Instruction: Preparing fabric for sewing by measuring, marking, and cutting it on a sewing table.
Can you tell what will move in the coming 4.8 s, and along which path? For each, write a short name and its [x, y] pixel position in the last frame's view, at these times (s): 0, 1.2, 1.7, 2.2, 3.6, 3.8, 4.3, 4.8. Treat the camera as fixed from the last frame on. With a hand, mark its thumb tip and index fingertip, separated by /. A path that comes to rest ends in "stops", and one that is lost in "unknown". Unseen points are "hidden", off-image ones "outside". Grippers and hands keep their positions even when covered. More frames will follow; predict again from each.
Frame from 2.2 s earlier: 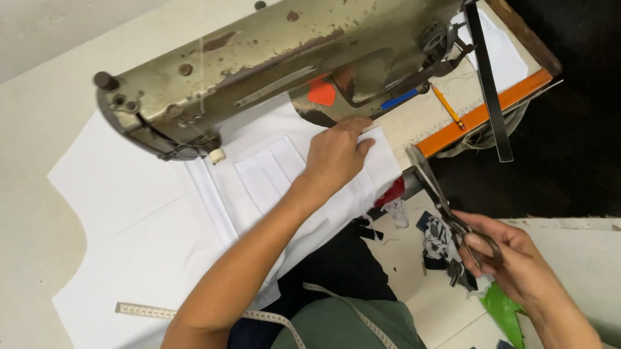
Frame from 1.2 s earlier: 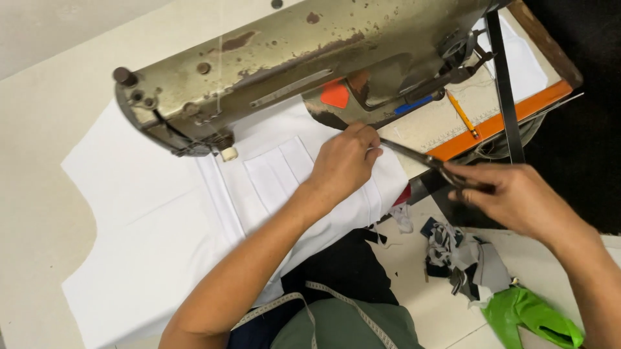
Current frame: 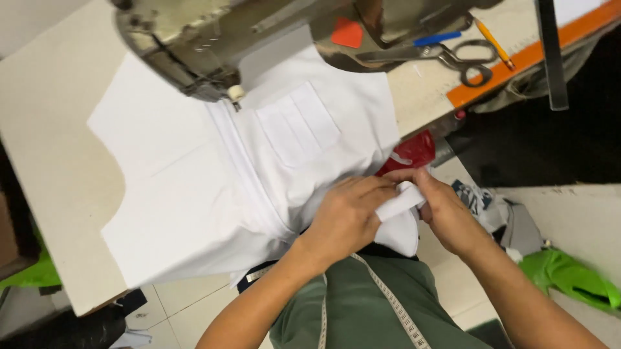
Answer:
metal tailor's scissors: [441, 54] [441, 54] hidden hidden [147, 176] [129, 177] [122, 171] [121, 177]
white shirt front panel: [243, 165] [248, 160] [228, 144] stops
white fabric pocket piece: [400, 211] [179, 196] [22, 216] [50, 189] [49, 194] [44, 197] stops
left hand: [396, 208]/[402, 189] [159, 222]/[156, 218] [40, 234]/[70, 245] [67, 194]/[45, 176] [73, 191]/[41, 179] [71, 193]/[38, 181] stops
right hand: [418, 169]/[386, 174] [315, 139]/[303, 128] unknown

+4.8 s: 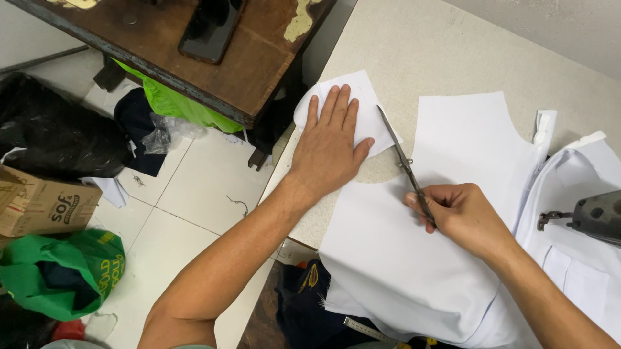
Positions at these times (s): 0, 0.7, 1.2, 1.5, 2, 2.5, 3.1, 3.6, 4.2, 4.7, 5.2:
metal tailor's scissors: [406, 165] [395, 140] [389, 128] [393, 121] [440, 212] [429, 177] [424, 163] [413, 150] [418, 157] [399, 137] [419, 145]
white fabric pocket piece: [349, 113] [347, 116] [345, 114] [348, 113] [347, 123] [348, 130] [349, 130] [348, 129] [350, 132] [346, 132] [347, 137]
left hand: [372, 139]/[355, 100] [373, 139]/[354, 103] [373, 139]/[354, 103] [372, 137]/[355, 106] [351, 136]/[344, 101] [357, 152]/[346, 109] [358, 154]/[348, 110] [358, 155]/[354, 114] [359, 157]/[354, 115] [360, 158]/[354, 115] [352, 157]/[343, 125]
right hand: [406, 195]/[417, 222] [394, 168]/[401, 192] [386, 158]/[394, 179] [390, 147]/[394, 164] [460, 222]/[436, 248] [428, 203]/[432, 231] [420, 192]/[444, 221] [406, 178]/[428, 207] [423, 179]/[419, 205] [397, 170]/[401, 188] [416, 165]/[415, 187]

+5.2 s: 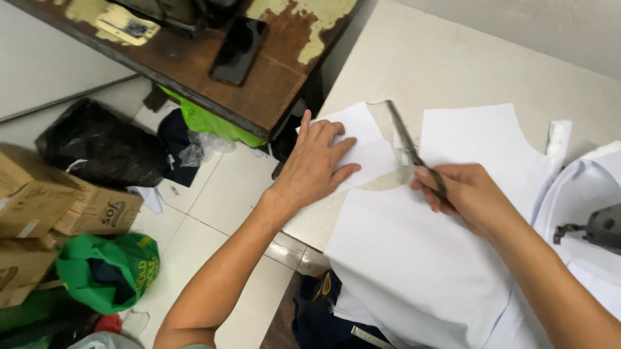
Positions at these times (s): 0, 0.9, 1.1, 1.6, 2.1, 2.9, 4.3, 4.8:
metal tailor's scissors: [411, 150] [396, 150] [406, 136] [442, 222] [408, 195] [405, 192] [492, 290] outside
white fabric pocket piece: [352, 145] [345, 150] [345, 150] [348, 144] [346, 145] [346, 146] [347, 156] [358, 209]
left hand: [357, 164]/[349, 135] [337, 162]/[326, 148] [332, 161]/[319, 140] [355, 159]/[348, 125] [356, 162]/[347, 128] [357, 162]/[347, 130] [344, 131]/[346, 123] [375, 191]/[371, 191]
right hand: [418, 171]/[418, 193] [397, 168]/[408, 193] [410, 161]/[412, 176] [465, 235]/[449, 263] [417, 224]/[420, 250] [409, 226]/[416, 249] outside/[493, 347] outside

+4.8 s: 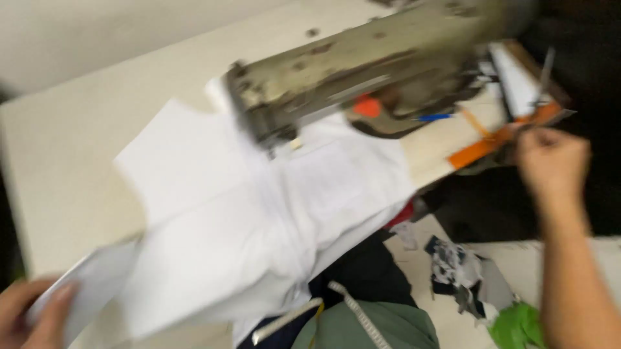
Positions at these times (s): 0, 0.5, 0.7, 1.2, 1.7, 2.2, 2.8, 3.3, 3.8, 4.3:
white shirt front panel: [281, 199] [281, 199] [281, 194] [304, 182] [300, 174] stops
white fabric pocket piece: [92, 286] [266, 276] [242, 238] [262, 232] [263, 233] [252, 221] [256, 222] [256, 218] [245, 220] [247, 218]
left hand: [93, 260]/[92, 263] [233, 258]/[240, 257] [204, 229]/[205, 228] [224, 221]/[225, 220] [234, 224]/[238, 226] [248, 184]/[246, 176] [187, 204]/[185, 210] [182, 200]/[180, 207] [191, 198]/[190, 207] [195, 201]/[195, 212]
right hand: [530, 131]/[528, 148] [438, 148]/[434, 135] [336, 185]/[340, 152] [318, 189]/[319, 144] [309, 228]/[298, 197] [279, 211]/[272, 186] [277, 223]/[275, 195] [282, 223]/[278, 198] [270, 216]/[265, 193] [282, 216]/[275, 185]

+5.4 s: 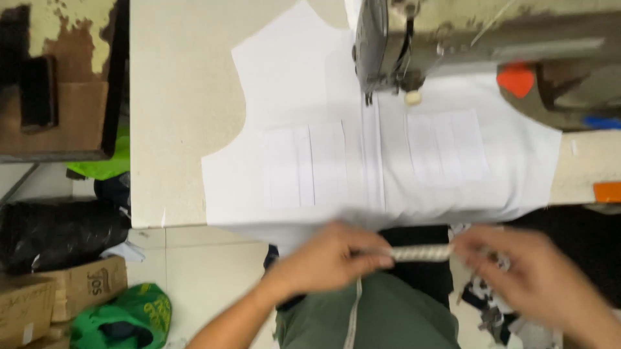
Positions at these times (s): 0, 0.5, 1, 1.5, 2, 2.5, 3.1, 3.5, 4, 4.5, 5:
white and yellow measuring tape: [419, 254] [421, 254] [365, 259] [449, 253] [407, 209] [416, 132] [441, 166] [419, 126] [411, 121] [405, 123] [432, 171]
left hand: [387, 259]/[390, 260] [343, 253]/[348, 236] outside [393, 313]/[432, 303] [392, 202]/[395, 205] [370, 135]/[369, 118] [367, 135]/[370, 110] [358, 139]/[361, 122] [364, 144]/[365, 119] [359, 136]/[371, 109] [362, 135]/[367, 115]
right hand: [460, 258]/[451, 254] [492, 264]/[491, 259] [394, 252]/[367, 246] [459, 197]/[441, 192] [420, 206]/[409, 192] [434, 142]/[428, 125] [438, 124]/[442, 128] [435, 139]/[436, 127] [426, 132]/[422, 122] [421, 135]/[423, 141] [435, 143]/[442, 131]

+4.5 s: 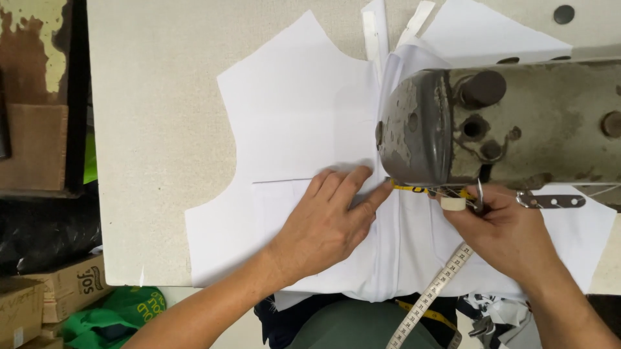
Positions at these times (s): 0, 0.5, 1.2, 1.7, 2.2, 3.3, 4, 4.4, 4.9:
white and yellow measuring tape: [427, 191] [457, 256] [462, 253] [460, 250] [434, 261] [447, 261] [444, 261] [441, 265] [383, 268]
left hand: [372, 209]/[390, 183] [376, 208]/[383, 186] [377, 211]/[379, 189] [373, 212]/[384, 183] [369, 206]/[379, 182] [369, 211]/[382, 179] [375, 210]/[368, 198] [377, 211]/[371, 199] [368, 291]/[385, 257]
right hand: [444, 203]/[446, 209] [461, 215]/[469, 195] [467, 205]/[474, 176] [466, 204]/[476, 172] [442, 178]/[427, 165] [450, 201]/[446, 186] [467, 210]/[474, 218] [471, 211]/[483, 229] [383, 298]/[369, 285]

